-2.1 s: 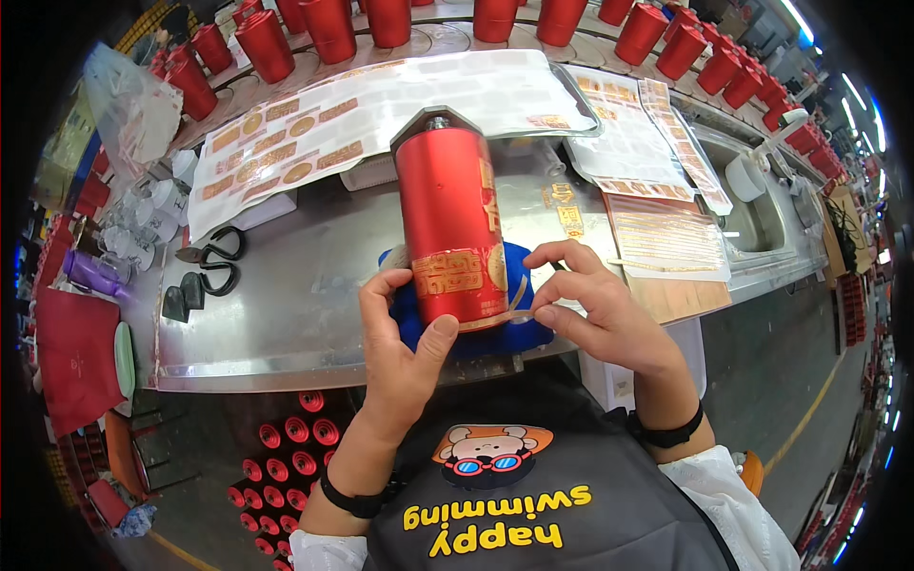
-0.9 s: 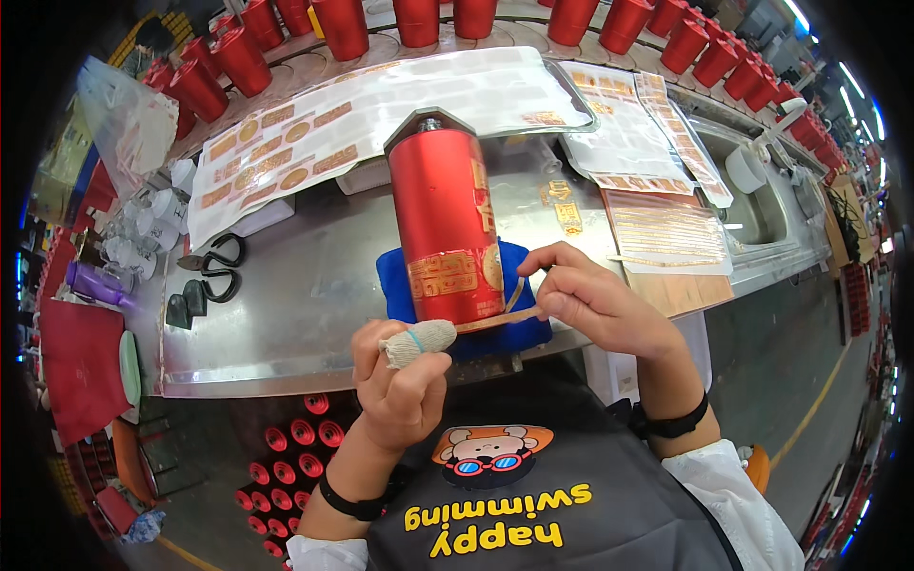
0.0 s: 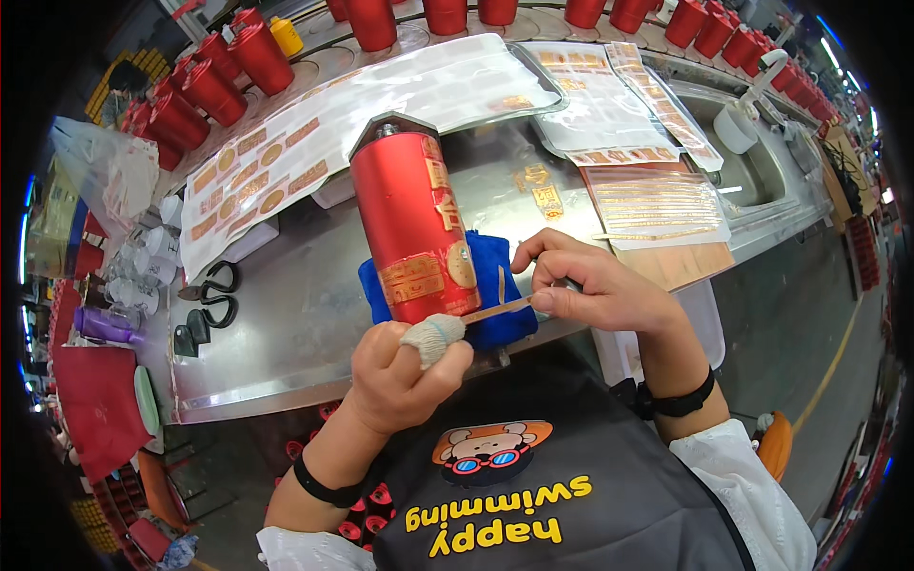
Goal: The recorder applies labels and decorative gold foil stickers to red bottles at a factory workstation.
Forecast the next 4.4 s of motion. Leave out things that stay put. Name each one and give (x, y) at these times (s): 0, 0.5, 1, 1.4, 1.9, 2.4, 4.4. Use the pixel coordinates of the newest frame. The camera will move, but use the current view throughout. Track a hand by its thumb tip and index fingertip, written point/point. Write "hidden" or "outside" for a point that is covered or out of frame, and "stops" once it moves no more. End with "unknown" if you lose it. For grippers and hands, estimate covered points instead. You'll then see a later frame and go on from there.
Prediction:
left hand: (441, 352)/(460, 349) (437, 350)/(452, 353) (433, 344)/(448, 352) (434, 346)/(447, 352) (432, 338)/(425, 342) (423, 331)/(404, 321) (432, 343)/(448, 348)

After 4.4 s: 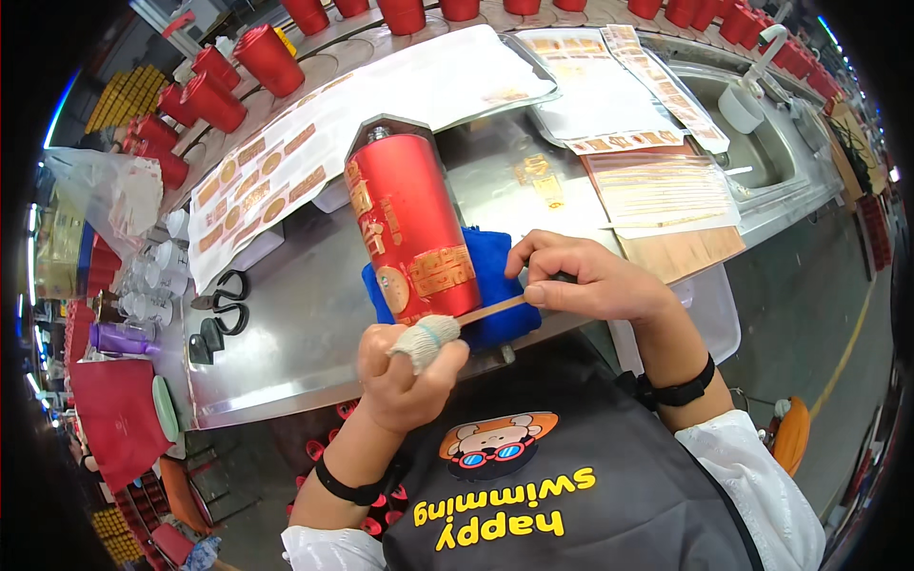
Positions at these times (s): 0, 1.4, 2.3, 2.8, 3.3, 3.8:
thin gold foil strip: (488, 310) (479, 309) (476, 310) (473, 312) (466, 314) hidden
dark green squeegee: (561, 277) (535, 282) (532, 283) (528, 287) hidden hidden
left hand: (436, 342)/(451, 346) (447, 349)/(465, 343) (445, 341)/(464, 343) (447, 342)/(467, 343) (444, 341)/(463, 345) (459, 349)/(475, 339)
right hand: (529, 301)/(535, 300) (501, 305)/(509, 302) (497, 310)/(513, 305) (492, 313)/(508, 305) (487, 313)/(503, 305) (484, 313)/(498, 304)

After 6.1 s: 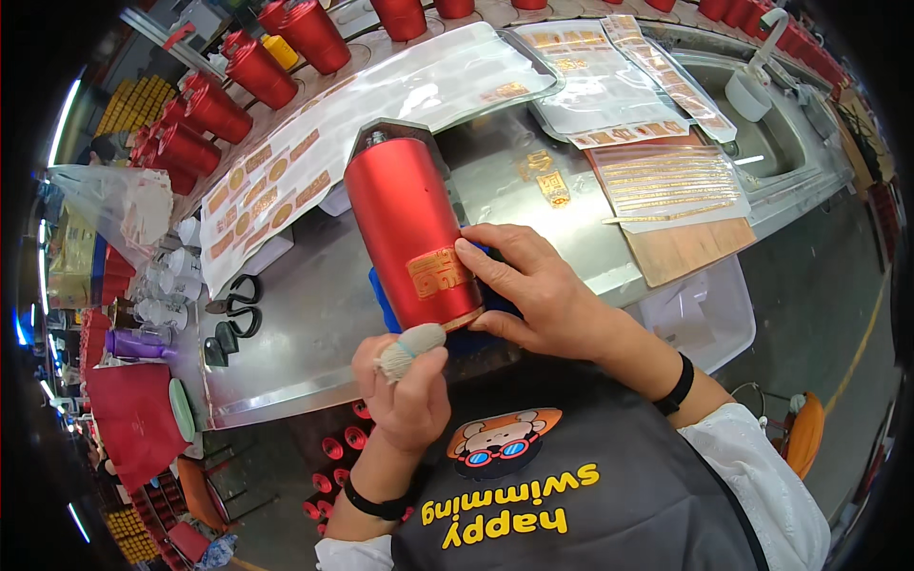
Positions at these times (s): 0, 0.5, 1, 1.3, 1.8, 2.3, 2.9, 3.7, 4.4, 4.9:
red bottle with gold lettering: (411, 230) (413, 230) (412, 226) (410, 229) (416, 228) (407, 233) (418, 229) (410, 235) (409, 266) (404, 250)
thin gold foil strip: (461, 321) (467, 317) (443, 322) (432, 330) (453, 324) (436, 330) (454, 323) (441, 330) (448, 371) (437, 351)
dark green squeegee: hidden hidden (452, 337) (450, 344) (464, 340) (462, 341) (479, 333) (502, 324) hidden hidden
left hand: (428, 355)/(434, 349) (434, 352)/(448, 344) (417, 352)/(411, 336) (430, 339)/(417, 295) (437, 315)/(413, 261) (441, 323)/(383, 272) (447, 313)/(400, 253) (433, 327)/(367, 272) (419, 364)/(358, 305) (414, 350)/(356, 290)
right hand: (479, 322)/(462, 247) (483, 319)/(462, 245) (498, 345)/(479, 331) (493, 357)/(477, 345) (500, 347)/(481, 341) (509, 342)/(484, 339) unknown

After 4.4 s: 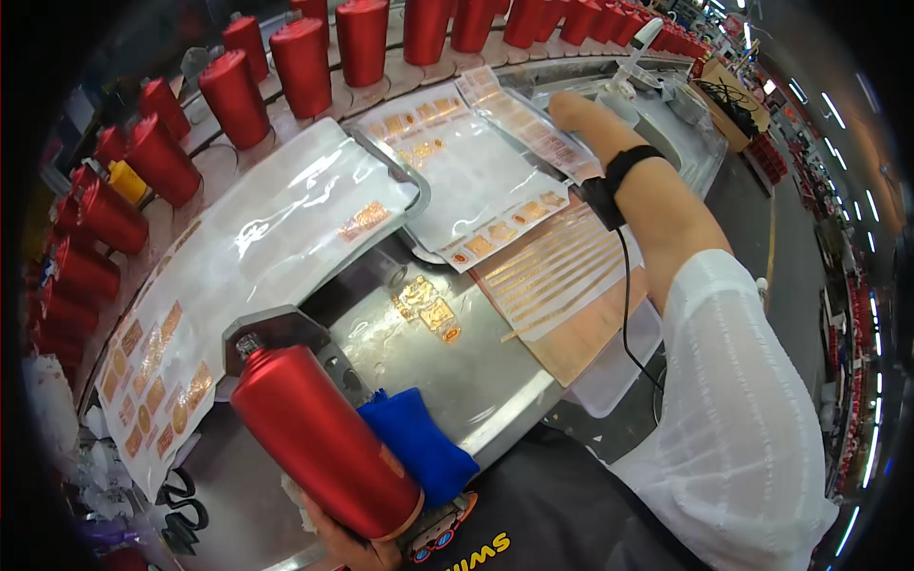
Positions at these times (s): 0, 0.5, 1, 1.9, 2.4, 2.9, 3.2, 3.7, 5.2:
red bottle with gold lettering: (323, 437) (313, 429) (310, 431) (332, 420) (328, 430) (326, 426) stops
thin gold foil strip: (406, 522) (388, 511) (381, 510) (410, 505) (401, 502) (399, 500) stops
dark green squeegee: hidden hidden hidden hidden hidden (335, 377) (331, 367) (345, 363) (398, 454)
square gold character decal: hidden hidden hidden hidden (330, 435) (318, 421) (315, 413) (311, 406) (299, 389)
left hand: (378, 529)/(292, 487) (370, 524)/(286, 479) (367, 526)/(274, 479) (401, 494)/(303, 460) (340, 485)/(260, 421) (315, 435)/(248, 386) (300, 423)/(246, 375) (290, 415)/(247, 366) (309, 425)/(246, 371)
right hand: (548, 121)/(545, 118) (575, 157)/(577, 145) (572, 163)/(584, 168) (456, 167)/(462, 159) (322, 412)/(321, 396) (306, 398)/(313, 380) (300, 389)/(308, 368) (306, 398)/(327, 364) (393, 437)/(356, 400)

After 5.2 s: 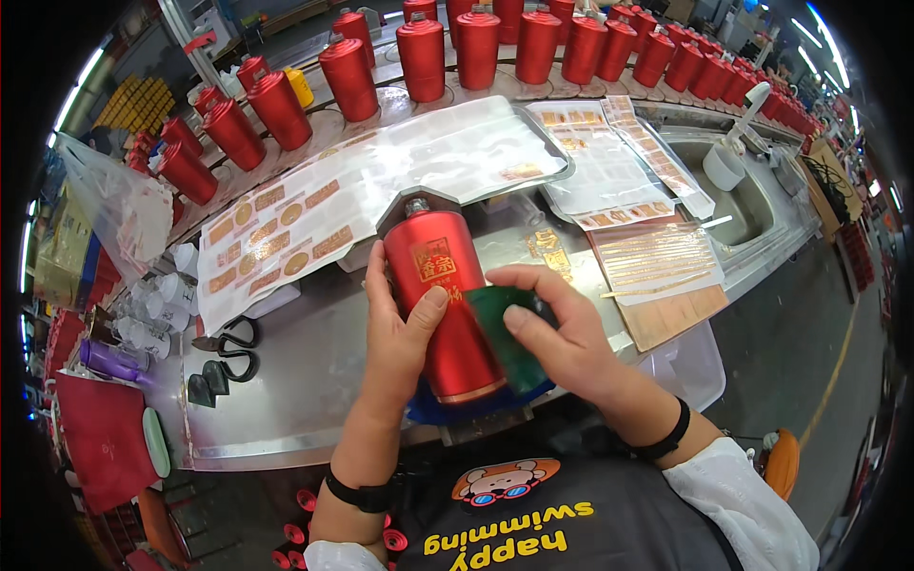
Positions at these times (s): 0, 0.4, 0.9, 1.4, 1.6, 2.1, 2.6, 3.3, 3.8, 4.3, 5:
dark green squeegee: (507, 331) (497, 350) (494, 349) (495, 350) (496, 353) (496, 354) (494, 355) (492, 353) (493, 356) (493, 361) (444, 267)
right hand: (511, 313)/(493, 275) (500, 334)/(487, 298) (499, 329)/(486, 294) (501, 334)/(488, 298) (502, 337)/(489, 301) (503, 340)/(488, 303) (501, 337)/(488, 301) (501, 337)/(488, 301) (501, 341)/(488, 305) (501, 341)/(488, 305) (453, 261)/(432, 236)

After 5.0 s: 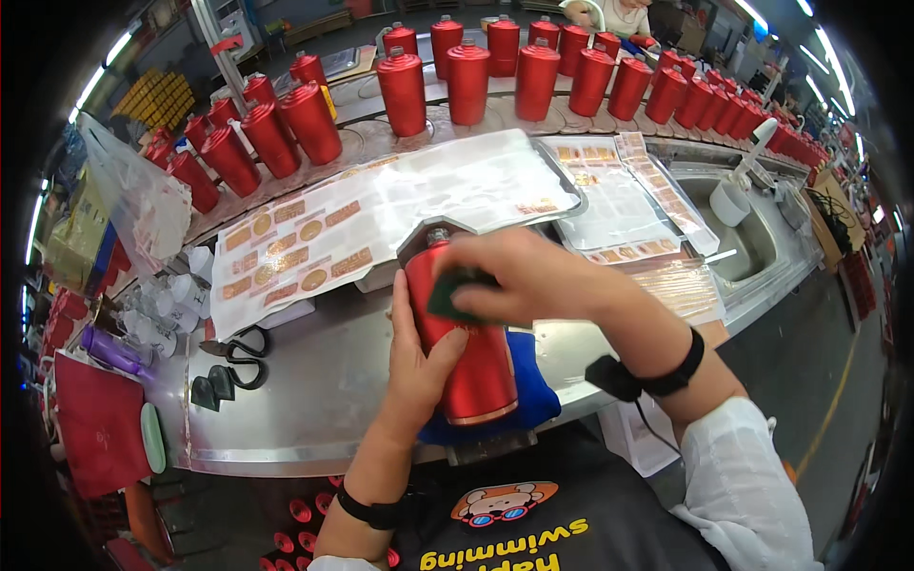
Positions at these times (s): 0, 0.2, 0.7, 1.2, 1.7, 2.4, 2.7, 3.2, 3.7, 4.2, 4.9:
red bottle with gold lettering: (461, 331) (452, 330) (458, 328) (458, 328) (475, 325) (449, 345) (454, 372) (255, 550) outside (250, 551) (272, 543)
thin gold foil strip: (484, 415) (481, 417) (483, 414) (484, 415) (501, 406) (479, 440) (502, 464) hidden hidden hidden hidden
dark green squeegee: (457, 293) (449, 356) (466, 322) (420, 261) (523, 312) (554, 301) (566, 324) (489, 383) hidden hidden hidden
square gold character decal: (447, 304) (447, 304) (450, 298) (454, 308) (475, 291) (442, 323) (450, 373) (258, 542) hidden hidden hidden
left hand: (460, 329)/(402, 274) (458, 371)/(397, 303) (489, 436)/(407, 352) (480, 413)/(404, 350) (455, 288)/(428, 243) (418, 240)/(433, 251) (418, 267)/(433, 266) outside outside (237, 554)/(236, 559) (268, 546)/(268, 550)
right hand: (466, 288)/(447, 263) (474, 342)/(471, 335) (475, 303)/(465, 288) (433, 258)/(433, 240) (521, 300)/(515, 279) (551, 303)/(553, 279) (560, 329)/(561, 306) (495, 379)/(467, 340) (333, 458)/(285, 450) (318, 446)/(273, 434) (323, 451)/(280, 429)

